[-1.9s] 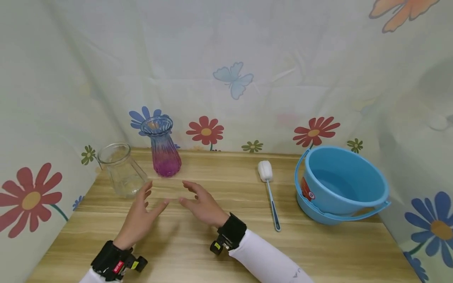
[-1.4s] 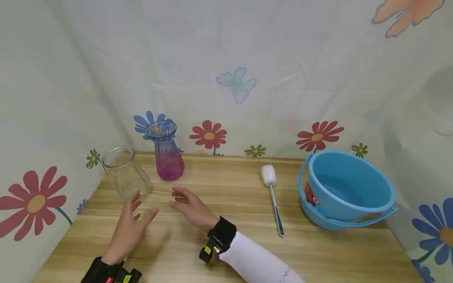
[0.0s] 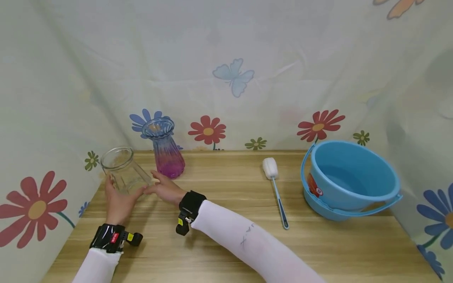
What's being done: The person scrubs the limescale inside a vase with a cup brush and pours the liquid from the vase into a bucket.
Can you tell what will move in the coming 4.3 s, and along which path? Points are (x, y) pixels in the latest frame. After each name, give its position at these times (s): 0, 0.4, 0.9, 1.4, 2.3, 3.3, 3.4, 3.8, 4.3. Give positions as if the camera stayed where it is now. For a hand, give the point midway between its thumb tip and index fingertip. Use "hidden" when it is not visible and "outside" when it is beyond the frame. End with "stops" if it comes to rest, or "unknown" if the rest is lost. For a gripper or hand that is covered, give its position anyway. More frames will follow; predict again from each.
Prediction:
clear glass vase: (127, 175) (127, 174) (126, 175) (127, 175) (141, 176) (178, 175) (182, 175) (200, 181) (221, 189)
left hand: (133, 178) (134, 175) (135, 174) (139, 175) (152, 177) (187, 178) (192, 178) (209, 183) (228, 190)
right hand: (153, 178) (149, 180) (149, 180) (151, 180) (159, 184) (189, 185) (193, 186) (209, 191) (227, 198)

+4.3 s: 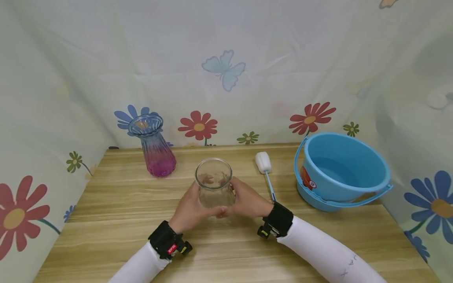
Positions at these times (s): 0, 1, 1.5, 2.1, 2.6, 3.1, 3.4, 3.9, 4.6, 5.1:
clear glass vase: (215, 187) (241, 201) (241, 205) stops
left hand: (221, 188) (243, 199) (244, 201) stops
right hand: (221, 196) (243, 204) (244, 210) (243, 208) (262, 196) (273, 192) (271, 198) (274, 198) (279, 192) (279, 183)

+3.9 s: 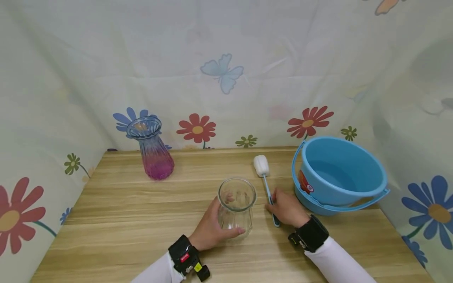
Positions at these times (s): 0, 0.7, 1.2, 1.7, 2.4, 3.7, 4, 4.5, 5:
cup brush with white sponge head and blue handle: (267, 188) (271, 186) (273, 183) (274, 182) (276, 170) (272, 169) (271, 171) (279, 164) (285, 158)
right hand: (272, 201) (277, 195) (277, 186) (273, 180) (273, 168) (288, 160) (291, 159) (316, 150) (340, 146)

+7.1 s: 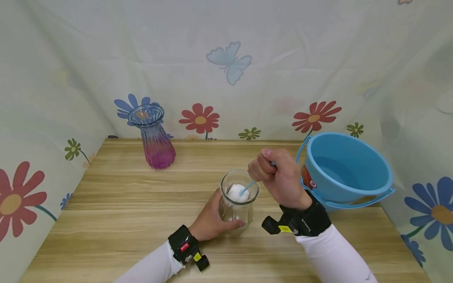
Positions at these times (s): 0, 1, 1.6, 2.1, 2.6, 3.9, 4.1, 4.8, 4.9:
cup brush with white sponge head and blue handle: (253, 182) (240, 185) (237, 188) (238, 187) (241, 185) (240, 186) (239, 186) (236, 189) (236, 189)
right hand: (271, 161) (245, 169) (241, 169) (245, 167) (254, 163) (252, 163) (250, 164) (243, 168) (242, 169)

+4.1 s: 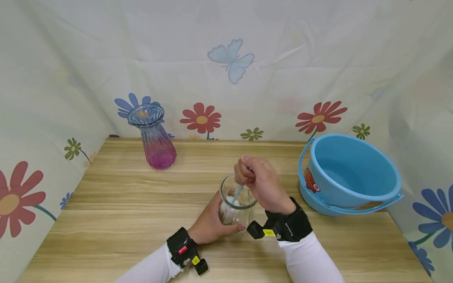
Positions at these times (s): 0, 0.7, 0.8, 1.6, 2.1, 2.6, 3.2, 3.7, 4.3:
cup brush with white sponge head and blue handle: (239, 189) (237, 192) (236, 193) (241, 191) (252, 189) (250, 190) (240, 196) (237, 199) (235, 200)
right hand: (251, 166) (243, 171) (243, 172) (252, 168) (276, 164) (270, 165) (245, 174) (240, 176) (239, 177)

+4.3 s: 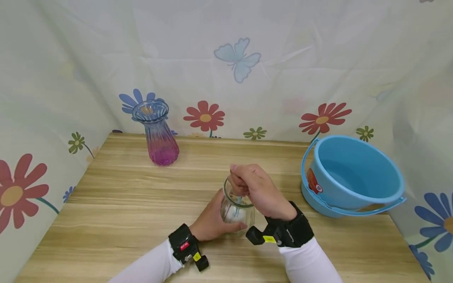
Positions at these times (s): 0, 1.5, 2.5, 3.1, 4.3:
cup brush with white sponge head and blue handle: (239, 199) (247, 193) (242, 204) (243, 197) (246, 195)
right hand: (243, 176) (251, 170) (238, 183) (243, 176) (244, 176)

